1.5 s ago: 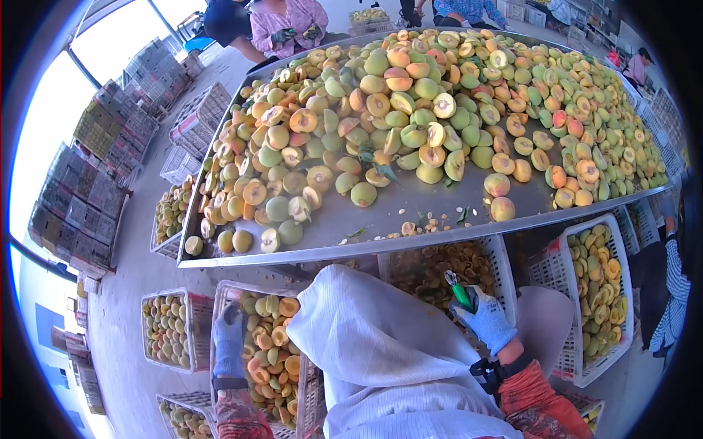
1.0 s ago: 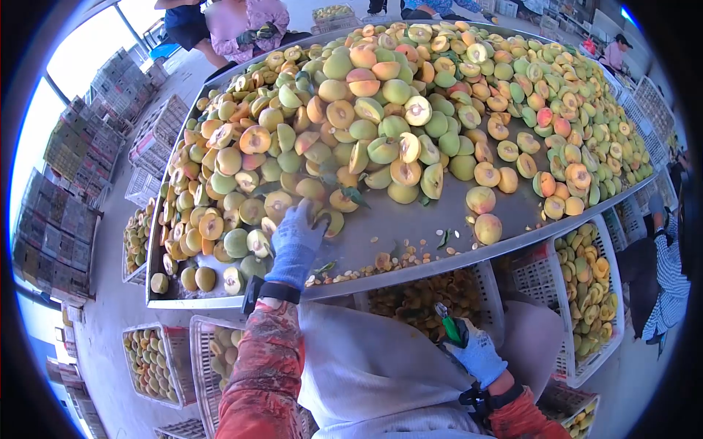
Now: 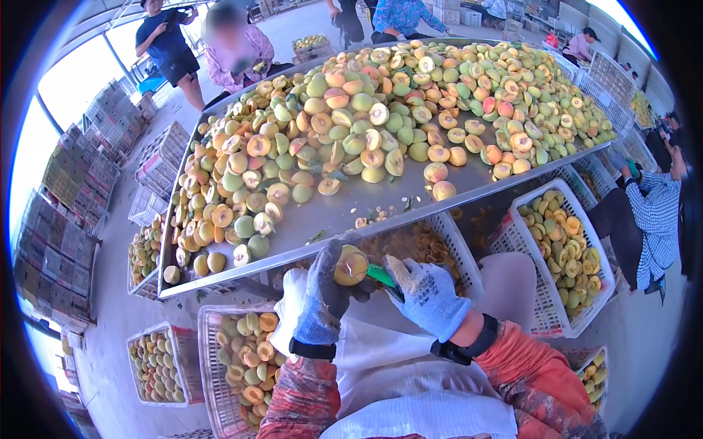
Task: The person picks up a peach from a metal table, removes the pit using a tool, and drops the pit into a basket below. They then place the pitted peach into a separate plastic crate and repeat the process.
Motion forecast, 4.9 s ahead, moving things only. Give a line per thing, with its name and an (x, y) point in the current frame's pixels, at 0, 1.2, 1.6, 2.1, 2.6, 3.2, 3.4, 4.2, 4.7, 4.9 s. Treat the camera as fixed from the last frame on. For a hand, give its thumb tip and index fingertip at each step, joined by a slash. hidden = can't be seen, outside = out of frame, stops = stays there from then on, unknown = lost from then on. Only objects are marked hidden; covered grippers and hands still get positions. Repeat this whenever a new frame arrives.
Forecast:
green-handled pitting tool: (379, 274) (390, 286) (392, 303) (385, 297) (390, 287) (396, 286) (411, 283) (422, 256) (394, 262) (382, 274)
yellow-green peach half: (349, 267) (372, 270) (376, 286) (372, 268) (386, 256) (394, 258) (400, 255) (375, 228) (374, 250) (372, 256)
left hand: (330, 244)/(353, 241) (364, 248)/(363, 239) (372, 257)/(379, 252) (358, 253)/(360, 243) (369, 230)/(382, 231) (395, 236)/(395, 244) (411, 236)/(418, 241) (349, 213)/(372, 209) (354, 228)/(374, 223) (359, 236)/(368, 229)
right hand: (391, 290)/(390, 257) (396, 312)/(404, 277) (386, 327)/(392, 311) (385, 319)/(394, 290) (385, 314)/(395, 287) (386, 312)/(386, 293) (407, 311)/(394, 300) (418, 270)/(426, 257) (401, 280)/(406, 251) (402, 291)/(396, 264)

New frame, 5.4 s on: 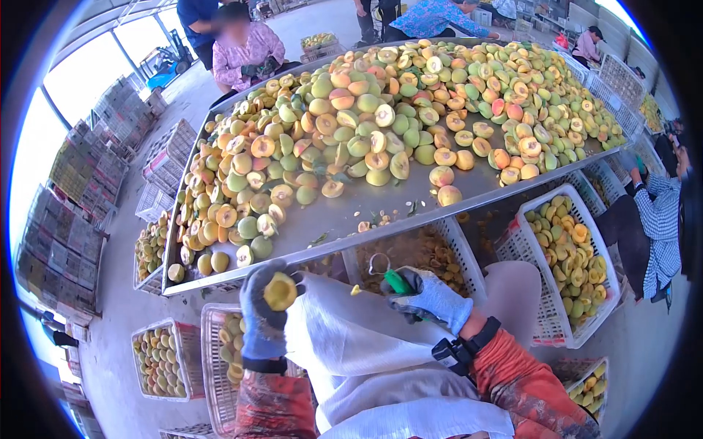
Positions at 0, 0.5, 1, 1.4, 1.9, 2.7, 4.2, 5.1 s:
green-handled pitting tool: (394, 281) (423, 270) (407, 252) (378, 287) (385, 292) (411, 304) (416, 257) (396, 280)
orange peach half: (333, 189) (337, 182) (350, 215) (357, 276) (369, 272) (388, 276) (390, 244) (388, 263)
left hand: (281, 280)/(278, 266) (326, 183)/(318, 193) (339, 206)/(360, 204) (347, 262)/(355, 250) (354, 253)/(363, 248) (387, 243)/(403, 242) (370, 218)/(388, 216) (373, 232)/(392, 232)
right hand: (391, 304)/(389, 289) (419, 283)/(427, 267) (407, 271)/(414, 242) (379, 306)/(392, 280) (381, 304)/(381, 303) (408, 337)/(389, 304) (418, 274)/(426, 251) (394, 293)/(407, 286)

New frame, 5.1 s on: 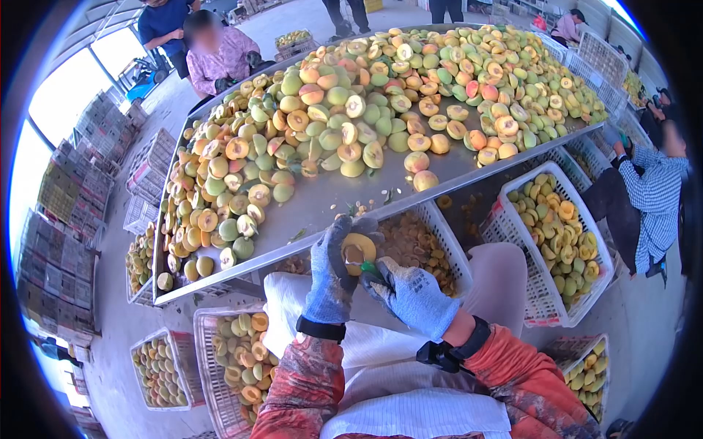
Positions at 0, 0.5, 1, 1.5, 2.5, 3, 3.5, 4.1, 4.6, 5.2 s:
green-handled pitting tool: (369, 269) (414, 268) (408, 241) (409, 238) (356, 287) (374, 281) (409, 268) (405, 255) (403, 254) (367, 266)
orange peach half: (357, 252) (290, 265) hidden hidden hidden hidden hidden hidden hidden hidden
yellow-orange peach half: hidden hidden hidden (344, 149) (336, 264) (357, 248) (257, 285) hidden hidden hidden
yellow-green peach half: hidden hidden hidden hidden hidden hidden hidden (335, 146) (340, 184) (342, 255)
left hand: (342, 222)/(362, 221) (280, 238)/(295, 245) (288, 175)/(284, 152) (345, 159)/(338, 139) (319, 246)/(335, 240) (348, 229)/(363, 227) (245, 264)/(262, 266) (342, 151)/(322, 139) (343, 190)/(339, 172) (327, 241)/(341, 228)
right hand: (368, 282)/(381, 275) (409, 259)/(399, 279) (407, 253)/(407, 248) (411, 248)/(407, 244) (354, 304)/(362, 296) (364, 278)/(366, 303) (401, 278)/(413, 271) (406, 267)/(417, 261) (401, 267)/(410, 251) (369, 286)/(377, 252)

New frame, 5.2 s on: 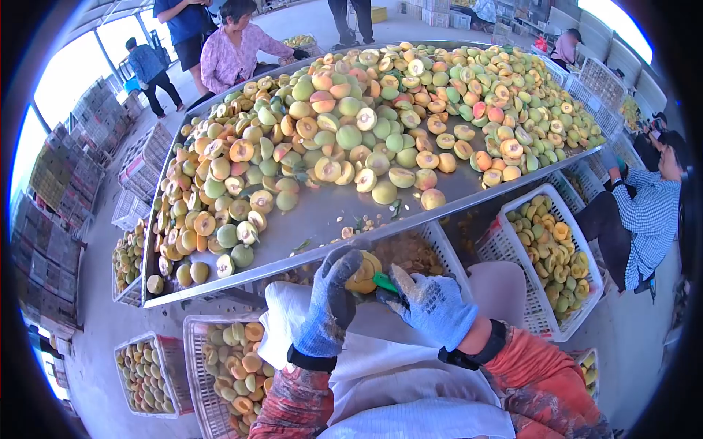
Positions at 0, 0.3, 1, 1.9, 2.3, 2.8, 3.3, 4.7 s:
green-handled pitting tool: (386, 283) (383, 311) (382, 312) (371, 296) (363, 313) (374, 314) (369, 318) (394, 281)
yellow-green peach half: (362, 272) (360, 295) hidden (354, 287) (359, 287) (365, 288) (359, 298) (391, 250)
left hand: (349, 257)/(361, 245) (359, 287)/(357, 269) (356, 262)/(351, 253) (342, 264)/(360, 258) (347, 273)/(342, 257) (363, 269)/(373, 266) (350, 269)/(363, 272) (372, 223)/(381, 223)
right hand: (387, 303)/(396, 270) (378, 331)/(388, 303) (379, 333)/(386, 301) (398, 317)/(389, 280) (358, 336)/(364, 303) (369, 342)/(381, 314) (373, 342)/(381, 308) (383, 307)/(395, 281)

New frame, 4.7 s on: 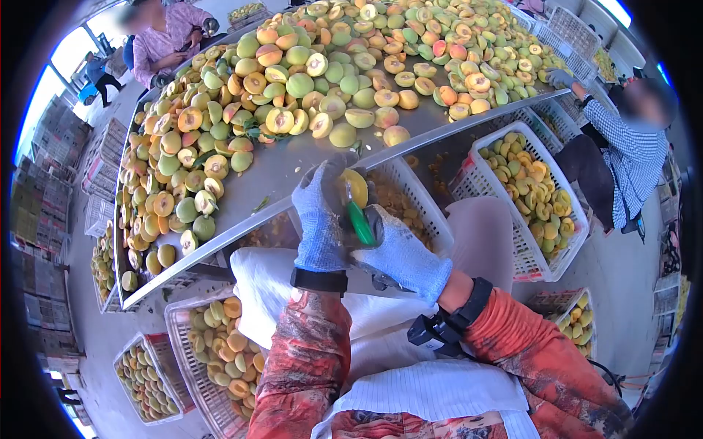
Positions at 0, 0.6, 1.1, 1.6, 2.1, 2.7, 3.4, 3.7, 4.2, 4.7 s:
green-handled pitting tool: (359, 222) (369, 208) (407, 224) (398, 216) (415, 210) (417, 220) (383, 239) (388, 226) (384, 230) (406, 218)
yellow-green peach half: (353, 190) (353, 181) (315, 167) (265, 213) hidden hidden hidden hidden hidden hidden
white plastic crate of peach halves: (223, 357) (223, 357) (223, 357) (223, 357) (223, 357) (226, 376) (215, 362) (209, 360) (210, 350) (210, 350)
left hand: (327, 162)/(338, 162) (337, 154)/(358, 158) (292, 149)/(313, 146) (244, 206)/(261, 187) (196, 380)/(188, 372) (278, 379)/(263, 375) (270, 375)/(263, 374) (267, 381)/(260, 379) (251, 155)/(253, 145) (322, 159)/(324, 136)
right hand: (351, 254)/(361, 223) (373, 228)/(375, 195) (416, 233)/(406, 211) (402, 233)/(409, 212) (411, 231)/(413, 215) (416, 237)/(421, 224) (382, 257)/(391, 228) (384, 246)/(395, 225) (382, 242)/(393, 232) (404, 228)/(412, 227)

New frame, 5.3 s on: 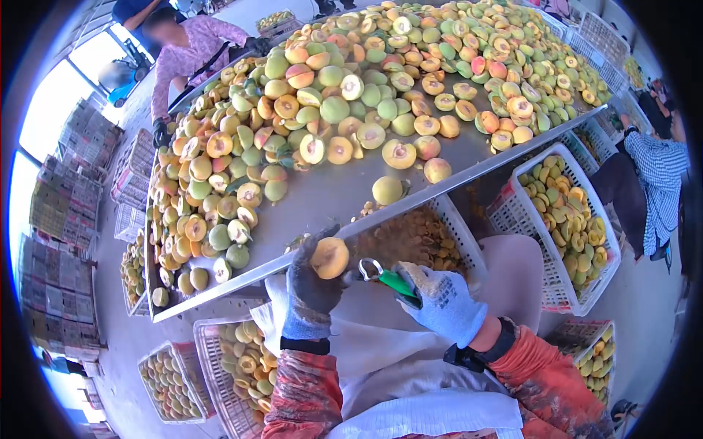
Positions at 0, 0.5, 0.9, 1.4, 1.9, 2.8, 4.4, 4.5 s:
green-handled pitting tool: (393, 282) (370, 303) (362, 311) (364, 301) (360, 302) (405, 281) (393, 291) (417, 277)
orange peach half: (330, 258) (344, 294) (335, 288) (346, 280) (344, 271) (389, 253) (274, 318) hidden
left hand: (305, 240)/(329, 228) (342, 277)/(334, 261) (322, 270)/(327, 256) (337, 256)/(335, 247) (330, 255)/(334, 247) (395, 244)/(396, 222) (267, 305)/(266, 295) (243, 334)/(236, 324)
right hand: (402, 299)/(402, 267) (386, 316)/(379, 287) (360, 336)/(364, 312) (364, 325)/(373, 295) (359, 326)/(366, 297) (402, 308)/(391, 289) (391, 321)/(386, 297) (416, 297)/(416, 270)

